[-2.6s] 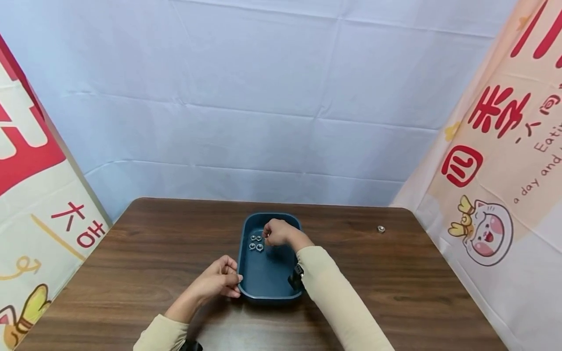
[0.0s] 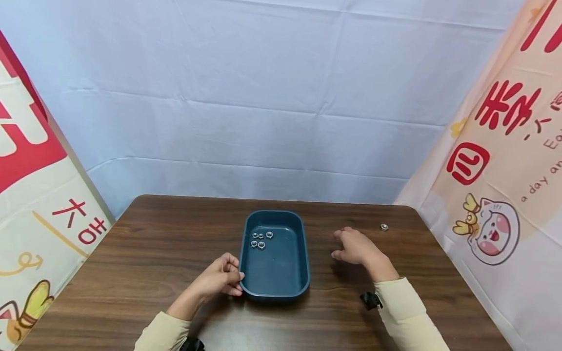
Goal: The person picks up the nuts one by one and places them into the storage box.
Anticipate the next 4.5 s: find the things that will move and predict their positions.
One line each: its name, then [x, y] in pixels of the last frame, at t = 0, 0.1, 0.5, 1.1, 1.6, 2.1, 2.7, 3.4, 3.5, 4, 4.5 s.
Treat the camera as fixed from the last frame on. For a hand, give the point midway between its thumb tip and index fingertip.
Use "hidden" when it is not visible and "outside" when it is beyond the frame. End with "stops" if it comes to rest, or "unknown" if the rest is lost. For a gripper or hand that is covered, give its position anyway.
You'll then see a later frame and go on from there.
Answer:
right hand: [340, 246] [342, 246] [354, 248] [370, 248] [383, 246] [391, 235] [396, 230] [392, 228] [390, 227] stops

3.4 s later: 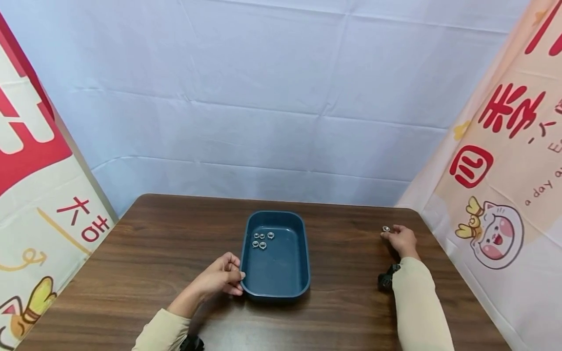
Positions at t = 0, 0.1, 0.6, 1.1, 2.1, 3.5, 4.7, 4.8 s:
silver hex nut: [386, 229] [386, 229] [383, 232] [385, 234] [382, 238] [339, 231] [297, 223] [293, 223]
right hand: [394, 230] [392, 229] [388, 234] [391, 233] [386, 236] [343, 231] [302, 223] [300, 223]

